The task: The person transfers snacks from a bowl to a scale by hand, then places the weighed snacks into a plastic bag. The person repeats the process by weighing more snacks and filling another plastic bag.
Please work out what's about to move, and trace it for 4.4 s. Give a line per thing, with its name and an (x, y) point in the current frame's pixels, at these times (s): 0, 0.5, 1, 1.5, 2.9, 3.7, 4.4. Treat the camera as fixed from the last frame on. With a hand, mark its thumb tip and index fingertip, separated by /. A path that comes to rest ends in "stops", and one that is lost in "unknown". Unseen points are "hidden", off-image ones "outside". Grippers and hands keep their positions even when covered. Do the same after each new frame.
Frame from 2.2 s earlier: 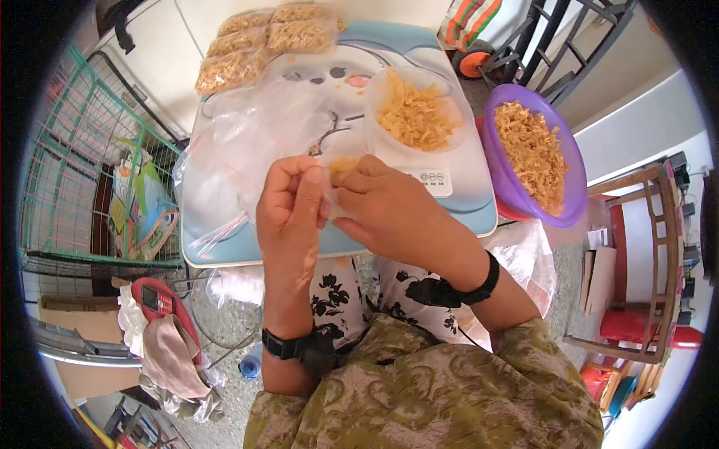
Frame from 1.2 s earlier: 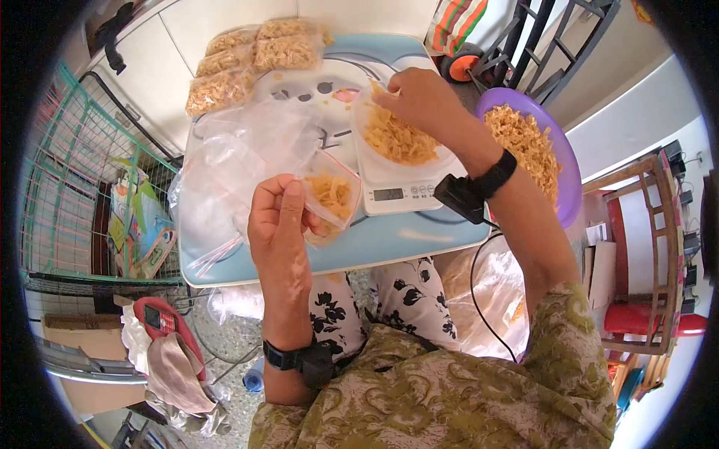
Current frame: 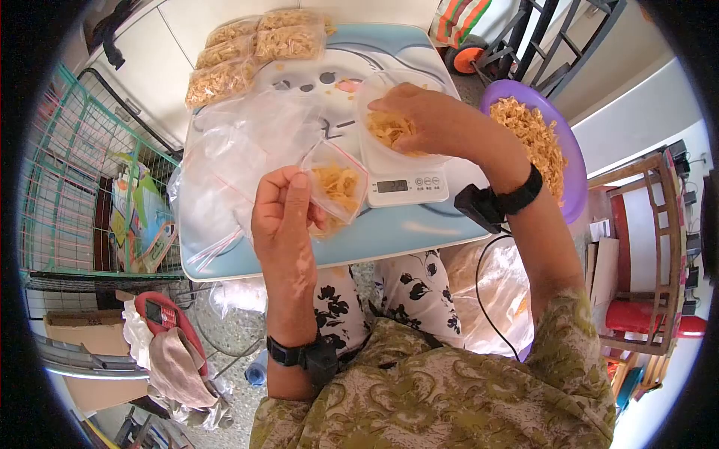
clear zip bag with snacks: (335, 190) (335, 189) (338, 189) (345, 188) (342, 207) (337, 218) (324, 211)
handful of yellow snack strips: hidden (388, 118) (424, 76) (434, 76) (330, 174) hidden hidden
left hand: (299, 174)/(303, 170) (299, 171)/(304, 167) (302, 172)/(307, 167) (307, 173)/(314, 169) (308, 175)/(314, 172) (305, 177)/(311, 175) (284, 177)/(290, 176)
right hand: (395, 139)/(380, 110) (395, 125)/(391, 112) (437, 76)/(433, 78) (449, 78)/(448, 79) (348, 191)/(347, 180) (338, 204)/(345, 199) (336, 201)/(339, 190)

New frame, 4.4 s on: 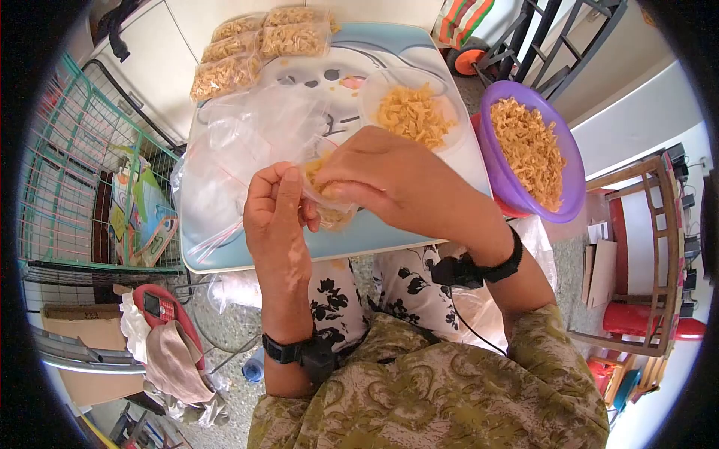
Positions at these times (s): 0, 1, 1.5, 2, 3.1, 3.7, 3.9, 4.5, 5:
clear zip bag with snacks: (329, 200) (335, 184) (337, 183) (339, 182) (338, 182) (342, 181) (341, 181) (342, 183) (333, 184)
handful of yellow snack strips: hidden hidden hidden hidden (419, 95) (435, 73) (436, 73) (342, 158) (335, 165)
left hand: (290, 166)/(295, 167) (299, 168)/(303, 166) (300, 167)/(305, 165) (303, 165)/(308, 164) stops
right hand: (342, 189)/(345, 179) (414, 120)/(413, 107) (435, 99)/(437, 94) (424, 125)/(419, 98) (426, 98)/(421, 91) (452, 69)/(442, 64) (455, 70)/(443, 66) (358, 151)/(355, 142) (345, 169)/(339, 151)

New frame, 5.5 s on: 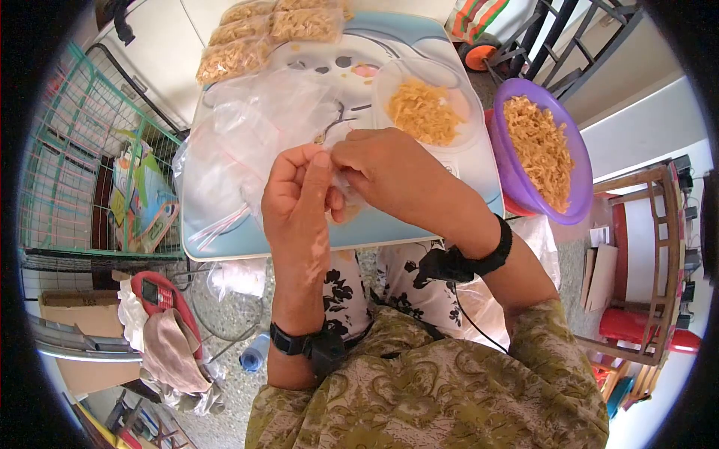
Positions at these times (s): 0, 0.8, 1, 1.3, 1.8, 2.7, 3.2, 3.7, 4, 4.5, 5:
clear zip bag with snacks: (348, 191) (333, 183) (332, 183) (334, 183) (352, 171) (355, 166) (357, 165) (358, 165) (358, 164) (347, 173) (345, 190)
handful of yellow snack strips: hidden hidden hidden hidden hidden (416, 106) (440, 78) (453, 72) (417, 93) (342, 150) hidden
left hand: (320, 151)/(325, 151) (294, 151)/(300, 150) (307, 152)/(310, 151) (316, 150)/(317, 152) (317, 154)/(322, 161) (321, 151)/(323, 153) (323, 150)/(327, 152) (323, 147)/(327, 152) (323, 147)/(328, 153) (320, 152)/(324, 153) (324, 153)/(328, 158)
right hand: (342, 170)/(349, 171) (358, 207)/(353, 188) (354, 213)/(352, 191) (350, 209)/(349, 187) (403, 151)/(395, 128) (422, 102)/(420, 93) (449, 80)/(447, 75) (473, 73)/(465, 63) (437, 97)/(430, 85) (364, 163)/(362, 151) (354, 177)/(348, 167)

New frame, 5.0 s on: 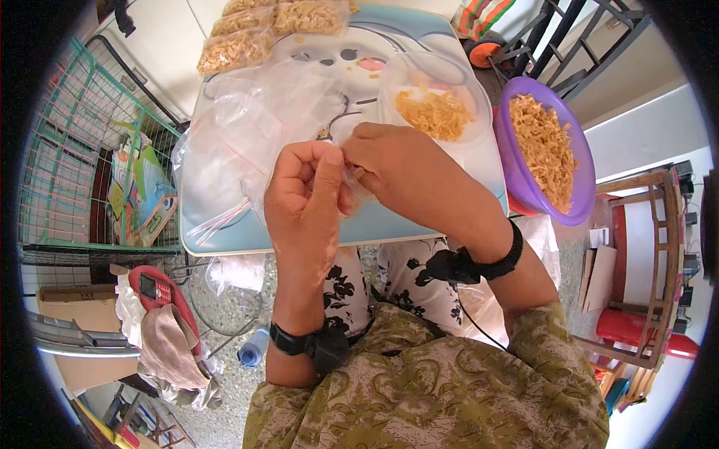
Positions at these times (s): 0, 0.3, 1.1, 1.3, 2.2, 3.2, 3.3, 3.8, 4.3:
clear zip bag with snacks: (352, 185) (339, 171) (336, 176) (347, 166) (350, 163) (368, 157) (369, 157) (368, 162) (360, 175)
handful of yellow snack strips: hidden hidden hidden hidden (419, 103) (459, 70) (461, 70) (374, 126) (356, 158)
left hand: (332, 146)/(335, 151) (305, 145)/(311, 151) (309, 143)/(316, 149) (305, 146)/(312, 149) (310, 145)/(316, 148) (323, 142)/(333, 143) stops
right hand: (361, 171)/(355, 161) (367, 155)/(355, 136) (351, 170)/(344, 165) (399, 130)/(390, 121) (427, 113)/(428, 102) (473, 73)/(461, 58) (474, 71)/(463, 56) (393, 130)/(390, 107) (370, 165)/(365, 157)

